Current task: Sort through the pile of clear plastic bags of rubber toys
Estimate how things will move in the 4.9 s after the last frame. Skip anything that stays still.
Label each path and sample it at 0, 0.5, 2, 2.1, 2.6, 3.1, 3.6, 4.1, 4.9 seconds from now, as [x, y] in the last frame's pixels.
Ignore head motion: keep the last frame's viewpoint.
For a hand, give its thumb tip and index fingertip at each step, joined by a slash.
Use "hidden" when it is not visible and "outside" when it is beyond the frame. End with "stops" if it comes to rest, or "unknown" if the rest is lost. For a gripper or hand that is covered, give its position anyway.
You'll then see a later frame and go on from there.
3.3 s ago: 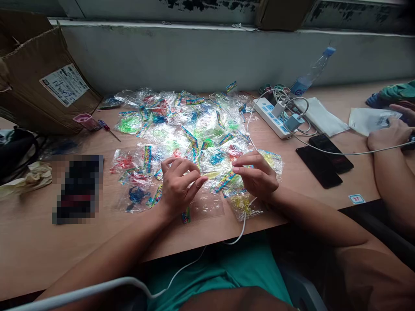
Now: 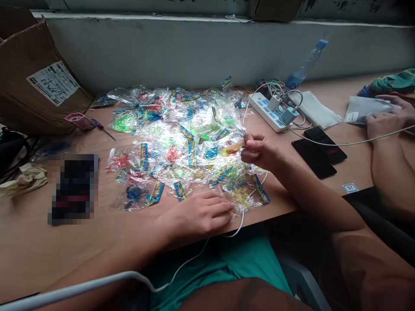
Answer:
yellow stretchy rubber toy: [232, 149] [237, 200] [223, 201] [226, 201] [230, 196] [230, 201] [222, 202] [214, 201] [217, 204]
clear plastic bag with blue header card: [193, 189] [215, 196] [211, 205] stops
left hand: [224, 216]/[232, 218] [212, 195]/[219, 197] [223, 206]/[216, 194] [224, 205]/[218, 194] [222, 205]/[224, 198] [221, 195]/[230, 173] [226, 205]/[227, 187] [214, 201]/[213, 204] [217, 202]/[211, 200]
right hand: [246, 145]/[256, 150] [246, 200]/[256, 187] [249, 207]/[259, 195] [246, 209]/[256, 197] [246, 207]/[256, 197] [250, 213]/[255, 199] [243, 213]/[252, 204] [247, 210]/[253, 215] [271, 157]/[271, 168]

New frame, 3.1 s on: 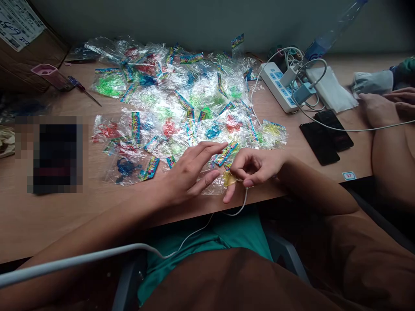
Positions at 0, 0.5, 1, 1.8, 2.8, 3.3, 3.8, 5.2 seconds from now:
yellow stretchy rubber toy: [229, 180] [220, 181] [210, 179] [214, 183] [217, 172] [212, 166] hidden [212, 170]
left hand: [219, 173]/[231, 150] [225, 184]/[226, 165] [210, 180]/[209, 183] [213, 182]/[207, 179] [213, 172]/[208, 168] [212, 172]/[211, 167] [210, 175]/[210, 167] [211, 173]/[210, 171]
right hand: [251, 193]/[255, 179] [244, 192]/[252, 184] [246, 190]/[250, 195] [280, 135]/[277, 148] [217, 169]/[221, 168] [211, 173]/[216, 173] [211, 172]/[213, 174] [214, 175]/[215, 175]

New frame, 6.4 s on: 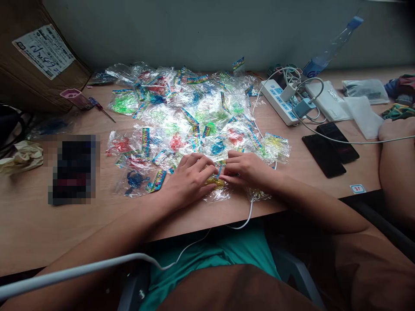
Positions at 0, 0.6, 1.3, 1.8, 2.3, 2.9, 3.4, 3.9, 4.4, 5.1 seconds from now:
yellow stretchy rubber toy: [219, 181] [219, 180] [219, 182] [219, 179] [230, 167] [230, 175] [229, 178] [227, 178] [229, 186] [229, 189]
clear plastic bag with blue header card: [214, 193] [214, 193] [214, 193] [214, 193] [204, 173] [203, 173] [205, 180] [206, 178] [208, 175] [210, 183]
left hand: [215, 183]/[216, 173] [216, 183]/[215, 177] [216, 180]/[222, 163] [219, 180]/[217, 159] [205, 166]/[203, 152] [203, 161]/[206, 151] [213, 169]/[200, 172] [207, 163]/[208, 166] [201, 160]/[212, 166] [214, 169]/[219, 169]
right hand: [219, 177]/[228, 178] [221, 185]/[221, 183] [227, 188]/[219, 173] [221, 184]/[218, 175] [227, 167]/[222, 160] [227, 177]/[210, 157] [226, 176]/[214, 171] [225, 178]/[213, 169] [229, 186]/[208, 166] [230, 187]/[220, 174]

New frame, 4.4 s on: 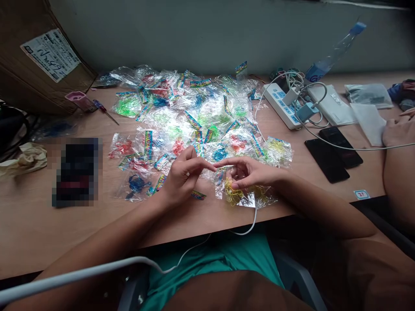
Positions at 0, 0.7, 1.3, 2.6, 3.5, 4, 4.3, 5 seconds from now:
yellow stretchy rubber toy: [232, 191] [232, 194] [233, 192] [240, 204] [242, 203] [240, 200] [239, 197] [238, 195]
clear plastic bag with blue header card: [211, 181] [213, 188] [212, 185] [220, 195] [223, 187] [220, 187] [218, 186] [212, 184]
left hand: [204, 165]/[215, 171] [217, 174]/[222, 174] [213, 169]/[219, 171] [217, 176]/[218, 180] [215, 178]/[217, 178] [213, 172]/[213, 173] [210, 169]/[210, 169] [207, 169]/[207, 170]
right hand: [232, 191]/[211, 171] [233, 192]/[223, 179] [233, 191]/[221, 178] [240, 204]/[221, 189] [243, 206]/[227, 196] [241, 202]/[229, 192] [239, 197]/[234, 187] [237, 193]/[214, 179]

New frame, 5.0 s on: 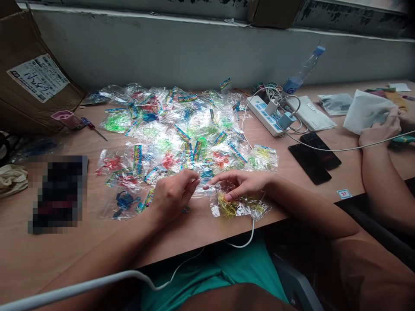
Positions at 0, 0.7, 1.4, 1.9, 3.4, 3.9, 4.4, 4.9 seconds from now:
yellow stretchy rubber toy: [228, 205] [227, 203] [228, 204] [234, 216] [228, 189] [239, 209] [235, 211] [236, 213]
clear plastic bag with blue header card: [202, 195] [194, 198] [193, 202] [207, 208] [211, 188] [216, 192] [219, 193] [220, 195]
left hand: [197, 181]/[197, 182] [200, 180]/[182, 189] [199, 183]/[185, 187] [211, 199]/[200, 205] [212, 191]/[202, 157] [208, 191]/[212, 165] [211, 194]/[216, 168] [212, 196]/[219, 173]
right hand: [227, 203]/[205, 190] [227, 203]/[206, 189] [228, 202]/[206, 186] [233, 218]/[208, 210] [229, 187]/[205, 174] [242, 212]/[204, 195] [235, 214]/[226, 209] [238, 219]/[229, 210]

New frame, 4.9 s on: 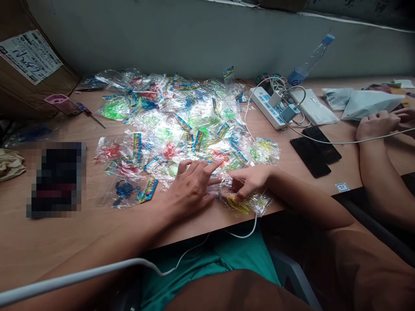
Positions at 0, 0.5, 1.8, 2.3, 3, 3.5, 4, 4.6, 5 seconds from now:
yellow stretchy rubber toy: [236, 202] [236, 202] [233, 170] [233, 181] [223, 169] [219, 169] [214, 177] hidden hidden
clear plastic bag with blue header card: [220, 185] [221, 185] [217, 176] [215, 179] [218, 178] [219, 177] [216, 179] [218, 178] [219, 180]
left hand: [212, 186]/[220, 162] [211, 182]/[221, 163] [209, 181]/[217, 155] [204, 178]/[211, 152] [205, 180]/[212, 152] [206, 180]/[212, 151] [207, 184]/[214, 154] [214, 185]/[218, 157] [213, 185]/[217, 156]
right hand: [238, 207]/[229, 199] [237, 206]/[225, 198] [235, 170]/[217, 154] [234, 181]/[219, 164] [223, 167]/[217, 145] [221, 173]/[215, 151] [211, 177]/[216, 166] [212, 177]/[208, 164] [209, 175]/[211, 172]

